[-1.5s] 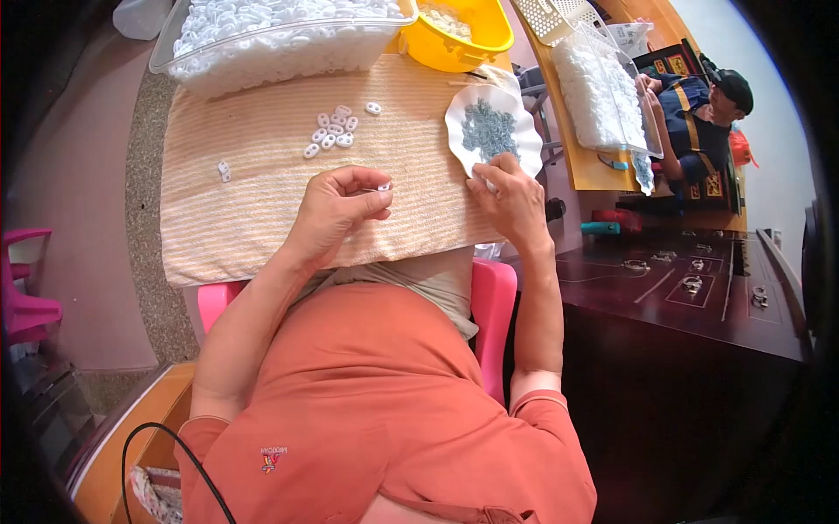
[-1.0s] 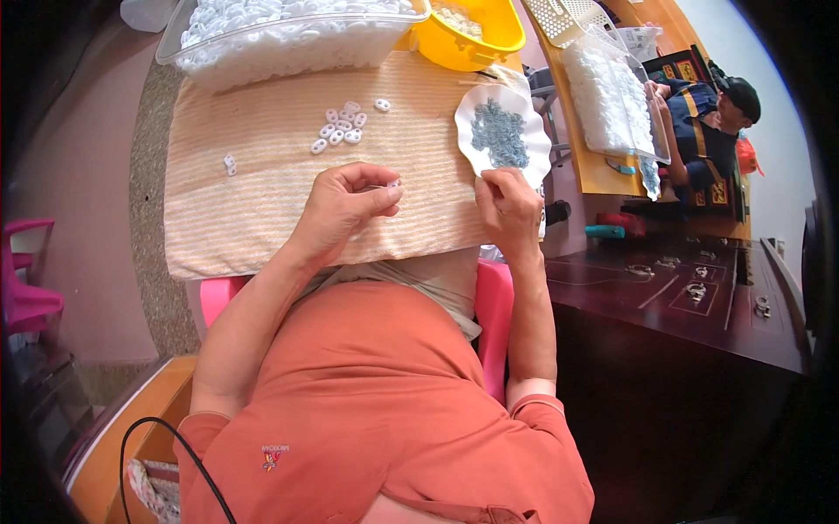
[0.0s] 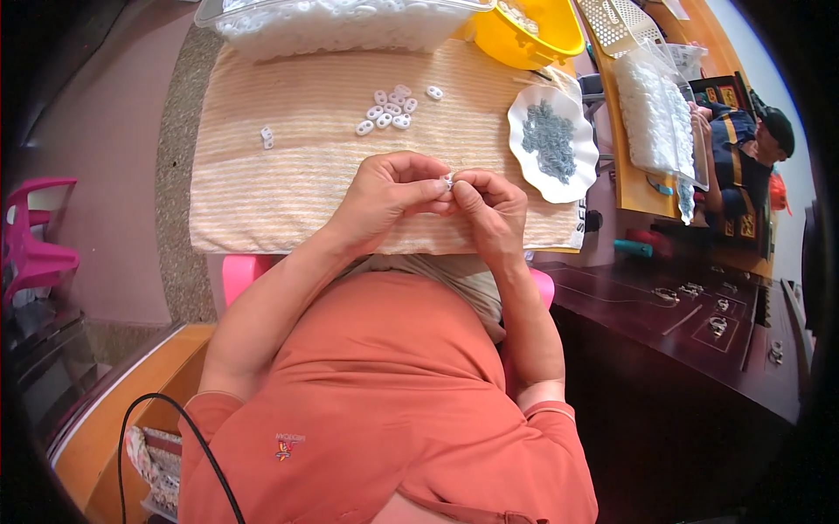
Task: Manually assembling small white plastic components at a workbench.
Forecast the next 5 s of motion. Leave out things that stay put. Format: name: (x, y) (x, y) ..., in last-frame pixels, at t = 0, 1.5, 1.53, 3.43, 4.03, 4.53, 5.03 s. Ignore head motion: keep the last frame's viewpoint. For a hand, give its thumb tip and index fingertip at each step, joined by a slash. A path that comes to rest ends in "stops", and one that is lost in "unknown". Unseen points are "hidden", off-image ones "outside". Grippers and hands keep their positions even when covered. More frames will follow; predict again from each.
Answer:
small white plastic cord-lock plunger: (447, 181) (447, 184) (447, 184) hidden (427, 153) stops
white oval two-hole cord-lock shell: (434, 92) (434, 92) (434, 92) hidden (453, 158) stops
right hand: (460, 184)/(453, 180) (460, 188)/(452, 183) (459, 189)/(452, 184) (442, 107)/(446, 96) (453, 168)/(449, 146) (453, 167)/(451, 149) (458, 161)/(452, 148)

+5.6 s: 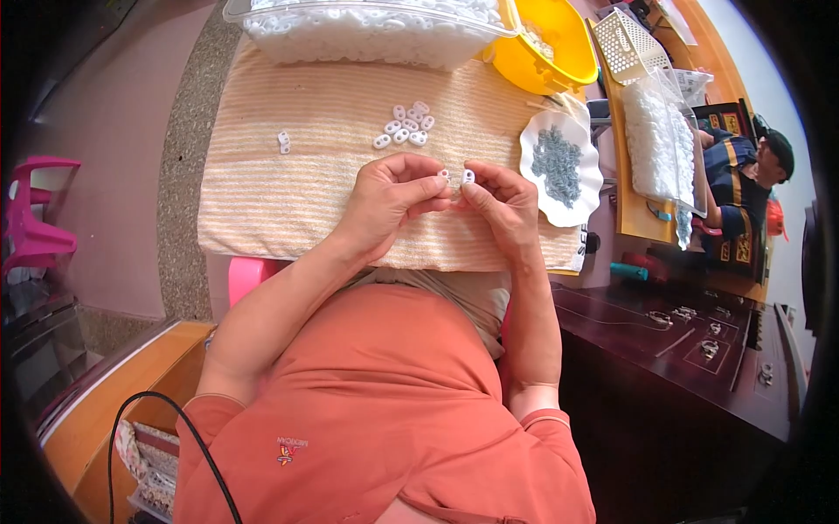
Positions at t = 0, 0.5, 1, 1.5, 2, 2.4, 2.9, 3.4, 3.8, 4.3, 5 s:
small white plastic cord-lock plunger: (443, 176) (444, 181) (444, 184) (445, 187) (447, 188) (449, 190) (451, 193) (453, 193) (453, 199) (454, 195) hidden
white oval two-hole cord-lock shell: (468, 177) (460, 183) (464, 184) (458, 186) (456, 190) (458, 192) (460, 195) (461, 195) (460, 201) (459, 197) (589, 85)
left hand: (437, 178)/(440, 169) (439, 183)/(441, 175) (439, 186)/(441, 180) (440, 189)/(443, 181) (442, 190)/(443, 184) (442, 191)/(444, 183) (445, 192)/(447, 187) (448, 192)/(449, 187) (451, 198)/(446, 199) (452, 198)/(448, 200) (436, 175)/(431, 176)
right hand: (467, 187)/(466, 165) (462, 195)/(459, 170) (466, 196)/(462, 170) (461, 201)/(457, 171) (459, 202)/(454, 175) (462, 204)/(455, 178) (464, 207)/(456, 179) (463, 208)/(456, 182) (462, 215)/(455, 190) (462, 211)/(456, 191) (592, 86)/(593, 81)

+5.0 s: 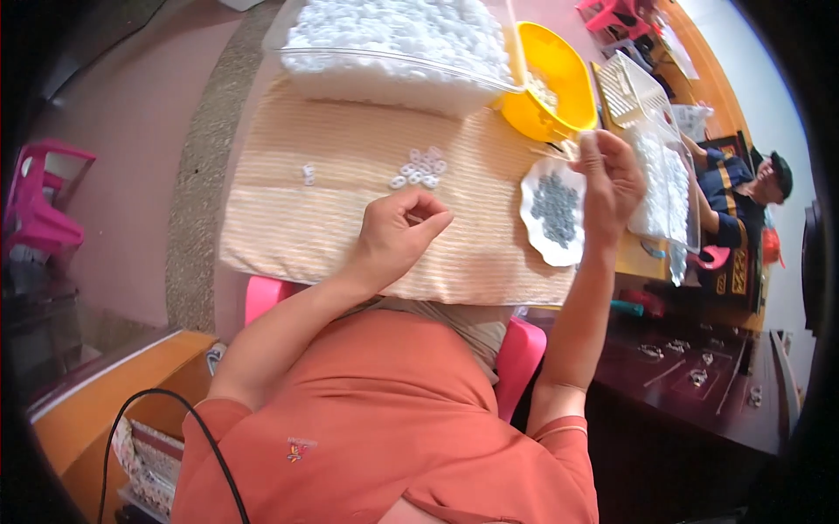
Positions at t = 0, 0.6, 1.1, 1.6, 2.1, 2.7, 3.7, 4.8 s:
small white plastic cord-lock plunger: (308, 170) hidden hidden (428, 211) (439, 224) (445, 229) (451, 236) (452, 242)
left hand: (445, 216)/(439, 216) (309, 173)/(296, 170) (304, 153)/(297, 159) (422, 220)/(420, 218) (436, 231)/(437, 222) (441, 236)/(441, 228) (448, 243)/(448, 236) (450, 247)/(450, 240)
right hand: (588, 137)/(590, 131) (559, 158)/(562, 146) (575, 217)/(580, 205) (552, 238)/(555, 228) (547, 229)/(547, 229) (542, 230)/(543, 226) (539, 232)/(539, 229) (536, 249)/(541, 242)

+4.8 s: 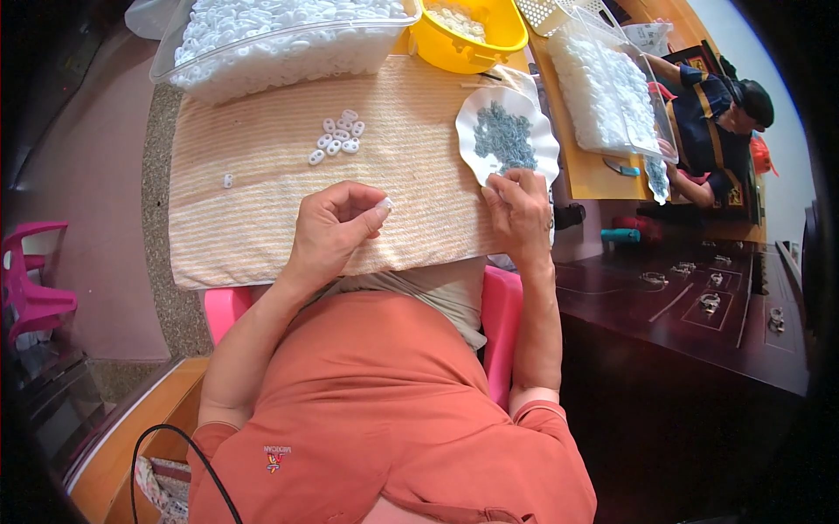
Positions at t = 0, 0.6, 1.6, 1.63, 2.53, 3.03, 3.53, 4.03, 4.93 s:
small white plastic cord-lock plunger: (387, 203) (388, 203) (387, 208) (387, 210) (407, 227) (406, 224) stops
left hand: (385, 209)/(385, 202) (385, 210)/(385, 203) (381, 211)/(386, 197) (382, 213)/(387, 199) (402, 232)/(411, 238) (400, 226)/(408, 229) (398, 225)/(405, 218) (397, 227)/(398, 216) (395, 224)/(397, 214)
right hand: (491, 190)/(495, 181) (497, 191)/(500, 186) (495, 186)/(502, 182) (485, 190)/(492, 186) (412, 241)/(415, 231) (416, 227)/(414, 219) (417, 219)/(416, 214) (418, 220)/(415, 214) (416, 224)/(411, 218)

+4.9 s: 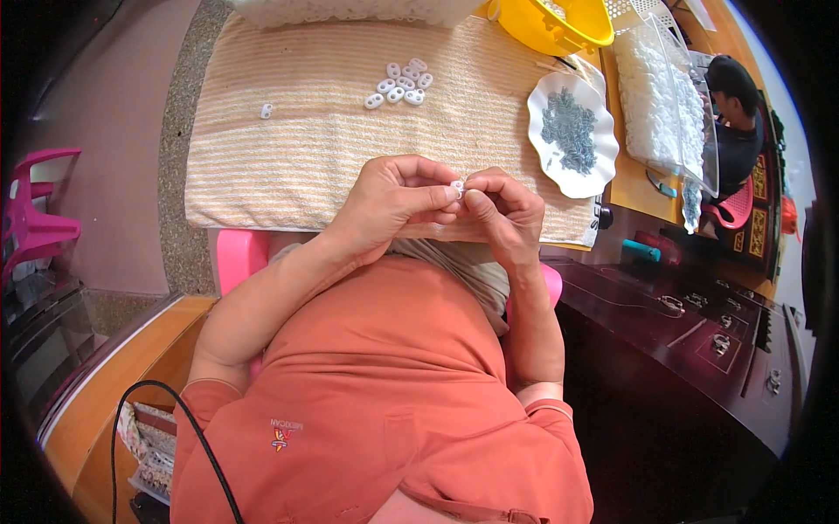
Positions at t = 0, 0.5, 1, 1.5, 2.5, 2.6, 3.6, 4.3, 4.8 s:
small white plastic cord-lock plunger: (458, 189) (457, 188) (458, 185) (457, 187) (454, 183) (454, 183) (441, 161) (432, 151) (433, 153)
white oval two-hole cord-lock shell: (425, 80) (425, 80) (425, 80) (425, 80) (425, 80) (425, 80) (425, 80) (445, 97) (459, 110)
left hand: (451, 191)/(454, 181) (452, 193)/(455, 183) (452, 191)/(454, 181) (453, 193)/(456, 183) (448, 185)/(450, 175) (448, 186)/(450, 176) (433, 165)/(437, 156) (423, 153)/(426, 144) (425, 156)/(427, 147)
right hand: (470, 195)/(465, 188) (466, 194)/(463, 189) (468, 190)/(463, 187) (467, 189)/(462, 192) (471, 193)/(469, 179) (470, 193)/(468, 179) (459, 111)/(460, 99) (450, 94)/(451, 84) (473, 119)/(464, 104)

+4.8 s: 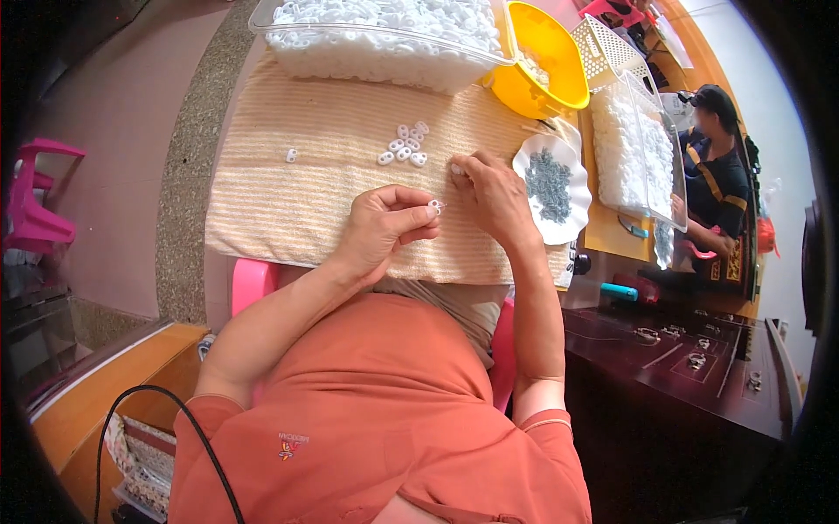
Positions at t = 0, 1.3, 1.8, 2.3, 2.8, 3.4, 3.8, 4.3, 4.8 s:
white oval two-hole cord-lock shell: (456, 169) (464, 184) (457, 205) (456, 208) (454, 210) (453, 212) (449, 214) stops
right hand: (467, 177)/(459, 163) (469, 195)/(468, 176) (456, 216)/(453, 193) (456, 217)/(453, 194) (455, 220)/(451, 197) (454, 222)/(450, 198) (451, 224)/(446, 201) (451, 228)/(444, 206) (452, 230)/(442, 209)

